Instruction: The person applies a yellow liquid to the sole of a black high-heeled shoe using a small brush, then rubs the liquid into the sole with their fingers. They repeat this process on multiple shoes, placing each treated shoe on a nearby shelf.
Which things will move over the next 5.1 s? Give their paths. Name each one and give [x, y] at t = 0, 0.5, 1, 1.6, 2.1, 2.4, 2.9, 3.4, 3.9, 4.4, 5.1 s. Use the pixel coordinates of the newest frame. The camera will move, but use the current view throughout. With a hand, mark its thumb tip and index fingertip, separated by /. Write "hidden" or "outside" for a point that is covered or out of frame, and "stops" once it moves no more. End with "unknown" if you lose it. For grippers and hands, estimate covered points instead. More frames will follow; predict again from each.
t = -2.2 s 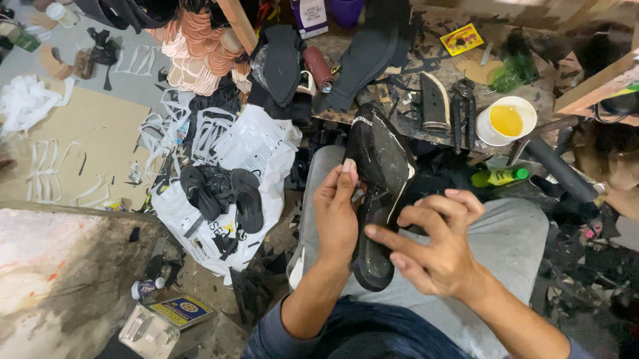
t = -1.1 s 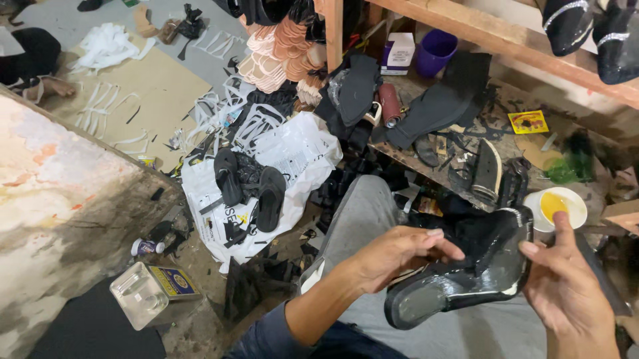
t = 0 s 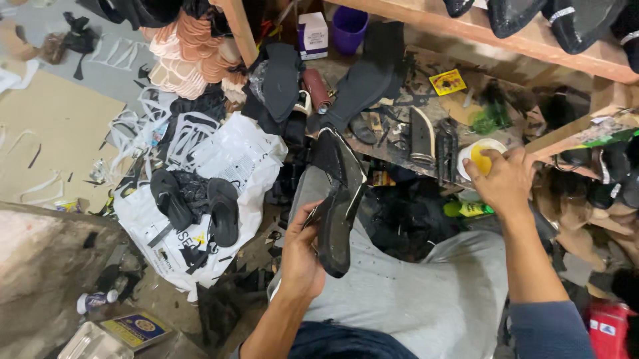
black pointed slingback shoe with rhinestone strap: [336, 199] [355, 182] [382, 182] [388, 182] [391, 197] [386, 206] [374, 188] [348, 207] [357, 213] [379, 223] [376, 229]
left hand: [323, 226]/[328, 201] [338, 206]/[343, 190] [367, 203]/[370, 188] [358, 200]/[368, 188] [370, 209]/[379, 199] [349, 201]/[370, 205] [328, 185]/[349, 161] [305, 163]/[328, 160] [320, 169]/[350, 163] [343, 187]/[373, 173] [344, 191]/[372, 187]
right hand: [461, 161]/[482, 151] [448, 199]/[437, 193] [365, 258]/[371, 210] [365, 282]/[358, 232] [364, 281]/[355, 238] [436, 226]/[444, 177] [417, 233]/[446, 163] [463, 149]/[480, 143] [473, 149]/[483, 156] [397, 220]/[408, 164] [388, 224]/[401, 162]

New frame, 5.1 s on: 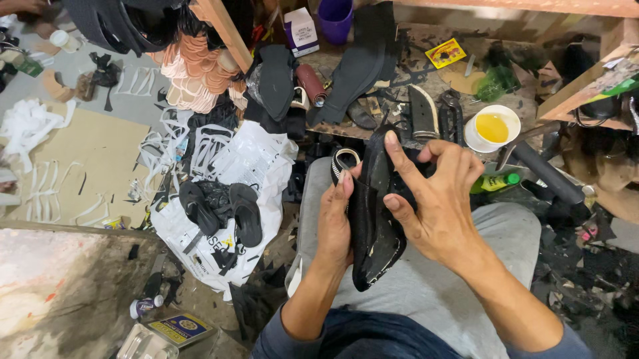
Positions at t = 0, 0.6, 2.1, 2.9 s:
black pointed slingback shoe with rhinestone strap: [377, 209] [372, 213] [363, 222] [362, 208]
left hand: [341, 176]/[370, 168] [342, 174]/[370, 167] [339, 176]/[361, 169] [337, 161]/[360, 164]
right hand: [381, 200]/[389, 138] [387, 198]/[381, 153] [404, 191]/[393, 175] [473, 143]/[450, 151]

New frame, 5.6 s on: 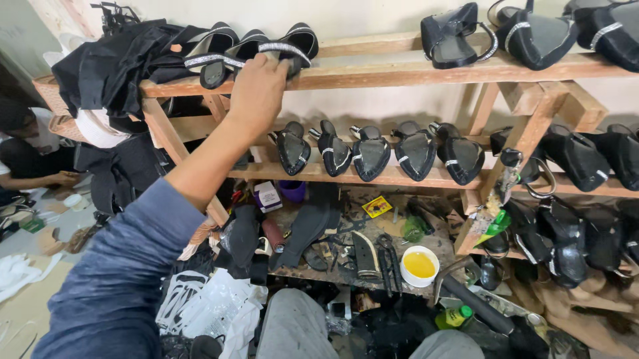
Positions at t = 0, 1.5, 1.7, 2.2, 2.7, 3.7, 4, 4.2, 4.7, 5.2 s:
black pointed slingback shoe with white sticker: [288, 52] [327, 352] outside outside outside outside outside outside outside outside
stack of black sole pieces: hidden [215, 152] [215, 152] [221, 149] [216, 155] [372, 207] [368, 214] stops
left hand: [279, 79]/[284, 58] [287, 319]/[352, 314] [325, 349]/[368, 345] [233, 137]/[212, 175] [224, 156]/[190, 182] [372, 205]/[344, 205] [371, 255]/[356, 244] [355, 353]/outside outside [265, 354]/[311, 355]

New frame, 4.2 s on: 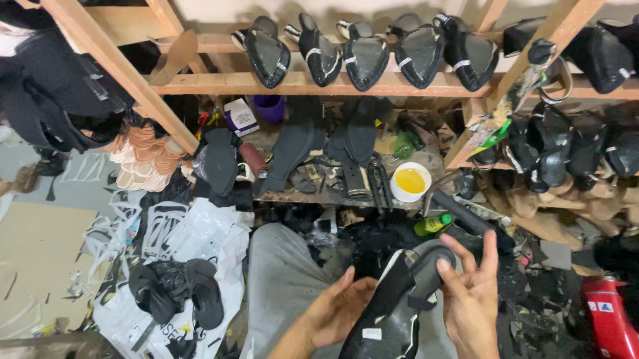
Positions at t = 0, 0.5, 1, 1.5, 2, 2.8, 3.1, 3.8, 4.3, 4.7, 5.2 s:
black pointed slingback shoe with white sticker: [394, 304] [335, 305] [294, 304] [310, 288] [337, 276] [338, 279] [338, 284] [315, 310] [330, 276] [336, 276] [333, 283]
left hand: [351, 265]/[382, 279] [298, 292]/[333, 276] [264, 275]/[310, 271] [283, 255]/[325, 253] [311, 254]/[338, 256] [313, 258]/[333, 266] [314, 262]/[336, 271] [283, 277]/[328, 275] [298, 261]/[328, 250] [312, 263]/[328, 254] [310, 264]/[330, 259]
right hand: [442, 269]/[492, 236] [363, 235]/[390, 181] [427, 193]/[415, 170] [424, 198]/[414, 194] [374, 284]/[344, 242] [351, 298]/[336, 263] [355, 285]/[336, 258] [391, 186]/[403, 176] [377, 256]/[361, 240] [346, 286]/[334, 243] [347, 285]/[331, 246]

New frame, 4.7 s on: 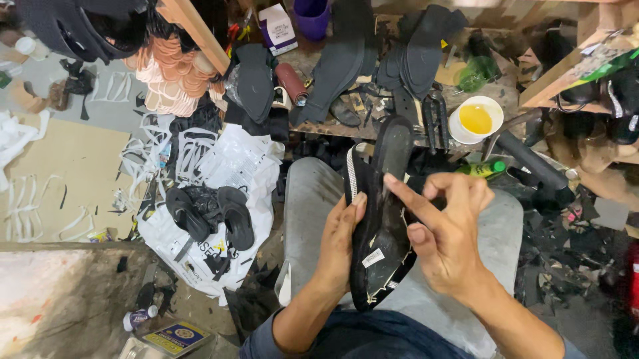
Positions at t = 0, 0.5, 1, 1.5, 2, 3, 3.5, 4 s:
black pointed slingback shoe with white sticker: [380, 217] [378, 225] [381, 224] [379, 225] [374, 224] [333, 227] [340, 225] [363, 207]
left hand: [356, 202]/[373, 194] [355, 203]/[376, 199] [353, 204]/[371, 198] [353, 197]/[377, 194] [347, 190]/[374, 188] [306, 197]/[340, 194] [309, 203]/[345, 192] [338, 191]/[374, 185]
right hand: [406, 232]/[390, 184] [405, 231]/[386, 187] [410, 251]/[386, 204] [406, 267]/[382, 219] [407, 243]/[403, 193] [635, 52]/outside [475, 120]/[490, 106] [459, 159]/[444, 159]

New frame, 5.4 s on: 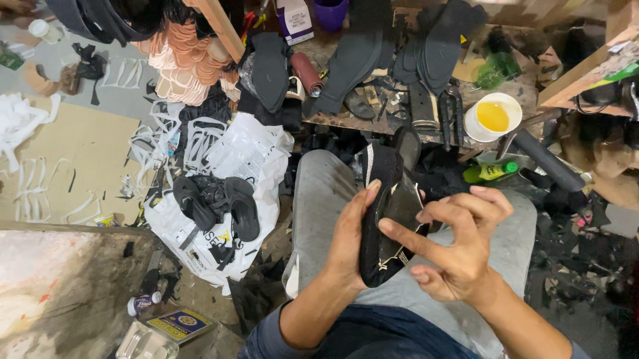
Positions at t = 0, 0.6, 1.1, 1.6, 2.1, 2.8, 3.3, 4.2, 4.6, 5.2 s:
black pointed slingback shoe with white sticker: [389, 209] [389, 212] [374, 205] [378, 193] [394, 187] [402, 198] [399, 199] [401, 198] [399, 201] [395, 194]
left hand: [366, 187]/[397, 189] [372, 186]/[403, 192] [344, 193]/[369, 185] [347, 180]/[372, 175] [366, 179]/[388, 177] [370, 183]/[391, 182] [371, 184]/[394, 184] [372, 185]/[400, 189] [371, 185]/[393, 186] [374, 182]/[395, 188]
right hand: [407, 267]/[387, 218] [403, 273]/[385, 227] [472, 123]/[489, 102] [474, 132]/[465, 142] [403, 247]/[391, 192] [413, 247]/[396, 197] [410, 251]/[391, 204] [396, 266]/[381, 227] [392, 261]/[383, 230] [404, 254]/[390, 223]

